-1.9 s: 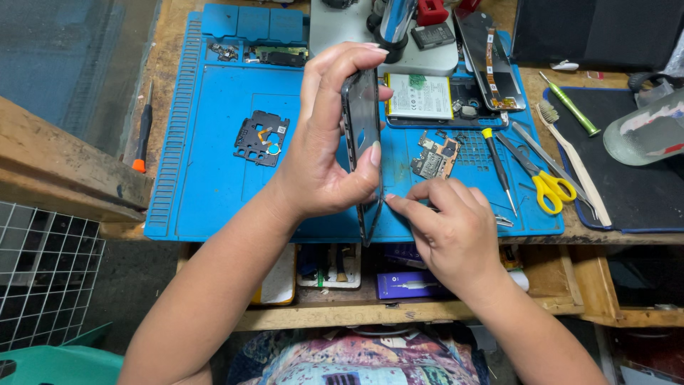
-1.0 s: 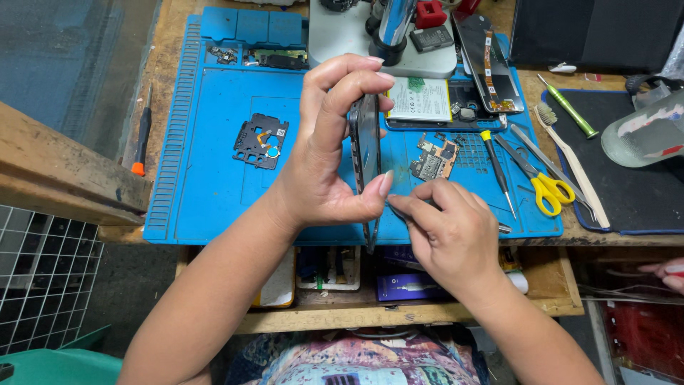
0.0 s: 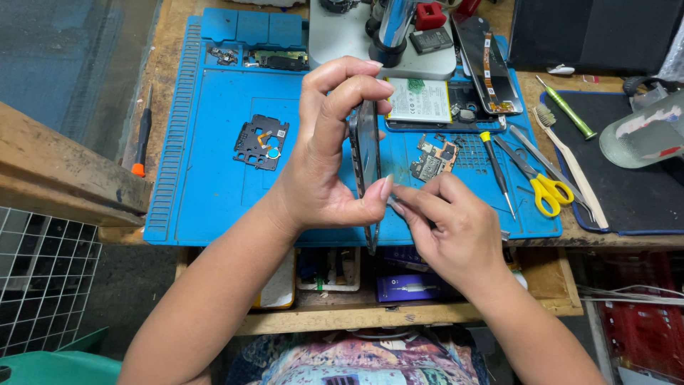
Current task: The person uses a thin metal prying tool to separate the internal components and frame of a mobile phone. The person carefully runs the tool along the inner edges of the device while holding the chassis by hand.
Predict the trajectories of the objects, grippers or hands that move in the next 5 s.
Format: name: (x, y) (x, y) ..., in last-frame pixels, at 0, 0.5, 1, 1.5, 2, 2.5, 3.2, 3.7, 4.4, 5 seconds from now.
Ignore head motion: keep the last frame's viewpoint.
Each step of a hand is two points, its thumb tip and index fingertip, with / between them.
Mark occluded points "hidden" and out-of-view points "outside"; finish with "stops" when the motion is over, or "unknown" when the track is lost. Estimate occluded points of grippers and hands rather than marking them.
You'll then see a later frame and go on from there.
left hand: (390, 180)/(378, 95) (391, 182)/(377, 98) (388, 194)/(381, 106) (387, 196)/(380, 110) (387, 194)/(380, 109) (388, 193)/(378, 106) (386, 194)/(375, 112) (388, 195)/(378, 109) (387, 194)/(373, 110) (391, 181)/(360, 91)
right hand: (400, 208)/(396, 193) (397, 211)/(393, 203) (404, 220)/(392, 211) (400, 213)/(396, 207) (396, 220)/(394, 214) (399, 215)/(394, 201) (398, 220)/(394, 208) (401, 220)/(395, 208) (405, 212)/(403, 201) (402, 213)/(391, 195)

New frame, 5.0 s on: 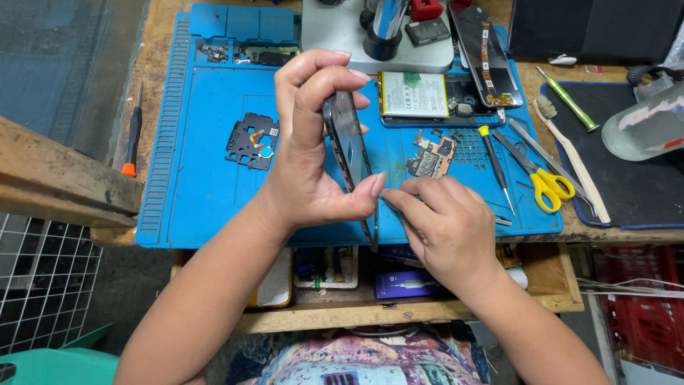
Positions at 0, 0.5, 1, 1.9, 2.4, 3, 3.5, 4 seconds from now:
left hand: (385, 178)/(351, 86) (388, 188)/(359, 94) (384, 183)/(359, 95) (384, 182)/(361, 96) (383, 183)/(359, 101) (374, 180)/(354, 102) (376, 177)/(352, 93) (377, 179)/(356, 95)
right hand: (398, 209)/(386, 191) (402, 217)/(385, 193) (401, 201)/(394, 192) (402, 215)/(385, 192) (399, 219)/(384, 204) (389, 196)/(395, 192) stops

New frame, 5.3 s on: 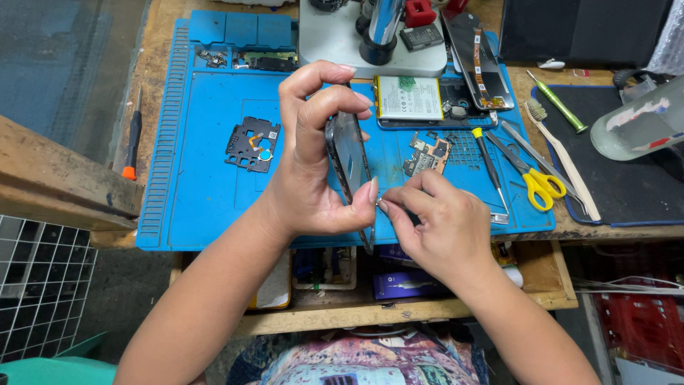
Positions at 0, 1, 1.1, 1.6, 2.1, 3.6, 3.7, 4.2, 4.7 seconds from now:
black phone frame: (351, 170) (349, 169) (351, 168) (347, 165) (347, 166) (350, 171) (349, 171) (344, 158) (342, 153)
thin metal prying tool: (438, 210) (438, 214) (439, 216) (439, 205) (441, 207) (442, 208) (460, 201) (439, 204) (437, 200)
left hand: (376, 184)/(356, 103) (374, 182)/(354, 102) (375, 180)/(352, 102) (367, 175)/(345, 97) (372, 179)/(348, 98) (373, 185)/(355, 109) (373, 186)/(355, 109) (364, 167)/(337, 88) (364, 160)/(335, 80)
right hand: (385, 206)/(389, 203) (385, 209)/(389, 206) (387, 210)/(391, 206) (389, 206)/(388, 195) (397, 215)/(382, 200) (401, 214)/(391, 203) (409, 207)/(400, 194) (406, 210)/(387, 193) (405, 216)/(384, 195)

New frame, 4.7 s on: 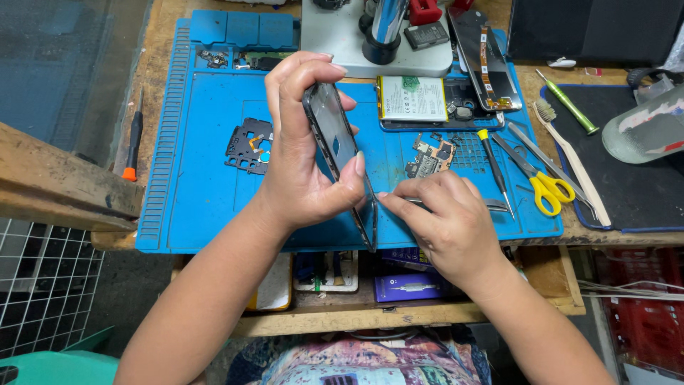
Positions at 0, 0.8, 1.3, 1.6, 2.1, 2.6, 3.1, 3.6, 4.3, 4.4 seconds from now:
black phone frame: (340, 154) (341, 157) (343, 160) (346, 165) stops
thin metal prying tool: (438, 202) (439, 205) (440, 207) (443, 203) (441, 200) (440, 202) (440, 211) (439, 212) (443, 218) (469, 209)
left hand: (363, 161)/(332, 79) (365, 166)/(334, 82) (364, 172)/(340, 90) (377, 183)/(347, 94) (377, 183)/(348, 97) (376, 182)/(350, 98) (378, 185)/(354, 106) (378, 190)/(354, 112) (380, 192)/(356, 113) (384, 193)/(357, 118)
right hand: (405, 218)/(383, 197) (405, 222)/(384, 202) (407, 223)/(387, 204) (395, 205)/(388, 196) (397, 207)/(385, 199) (397, 207)/(385, 197) (397, 212)/(383, 203) (393, 207)/(387, 203) (402, 208)/(395, 195) (418, 204)/(413, 181)

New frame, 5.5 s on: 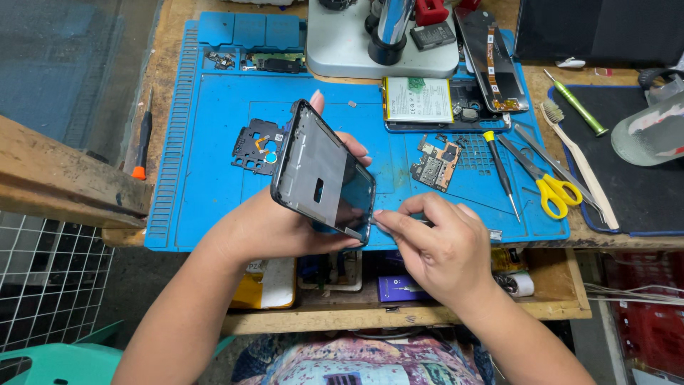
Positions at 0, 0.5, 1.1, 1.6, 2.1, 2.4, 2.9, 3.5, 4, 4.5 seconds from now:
black phone frame: (325, 178) (341, 196) (344, 217) (347, 221) (342, 218) (345, 220) (346, 219) (347, 222) stops
left hand: (361, 246)/(368, 151) (365, 248)/(344, 125) (364, 237)/(320, 172) (365, 235)/(353, 142) (367, 239)/(349, 148) (362, 239)/(366, 168) (367, 233)/(350, 152) (367, 239)/(342, 155) (365, 238)/(351, 151) (365, 235)/(350, 149)
right hand: (385, 228)/(380, 217) (392, 228)/(381, 214) (393, 227)/(383, 214) (396, 224)/(379, 208) (388, 222)/(380, 209) (397, 224)/(382, 209) (396, 232)/(382, 212) (386, 214)/(384, 207) stops

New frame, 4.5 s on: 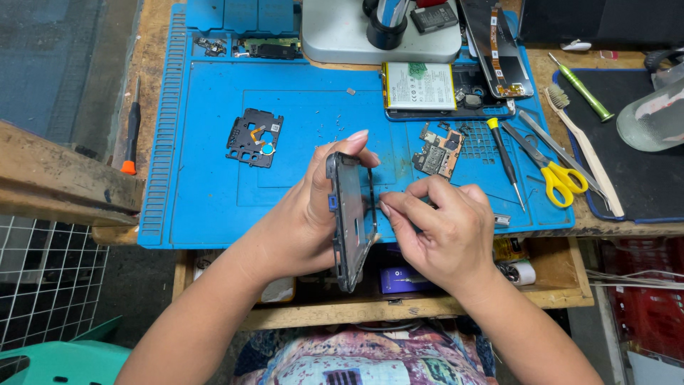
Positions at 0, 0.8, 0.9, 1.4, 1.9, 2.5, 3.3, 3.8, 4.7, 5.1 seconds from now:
left hand: (367, 231)/(353, 142) (373, 231)/(353, 140) (371, 233)/(348, 147) (368, 231)/(354, 144) (370, 231)/(352, 150) (368, 234)/(361, 152) (372, 236)/(355, 149) (372, 231)/(363, 142) (376, 234)/(369, 158) (376, 234)/(371, 167)
right hand: (387, 209)/(386, 202) (387, 213)/(385, 206) (386, 210)/(386, 205) (387, 208)/(386, 203) (387, 210)/(385, 203) (386, 209)/(384, 203) (403, 220)/(387, 206) (401, 224)/(385, 206) (386, 208)/(391, 203) (386, 207)/(391, 202)

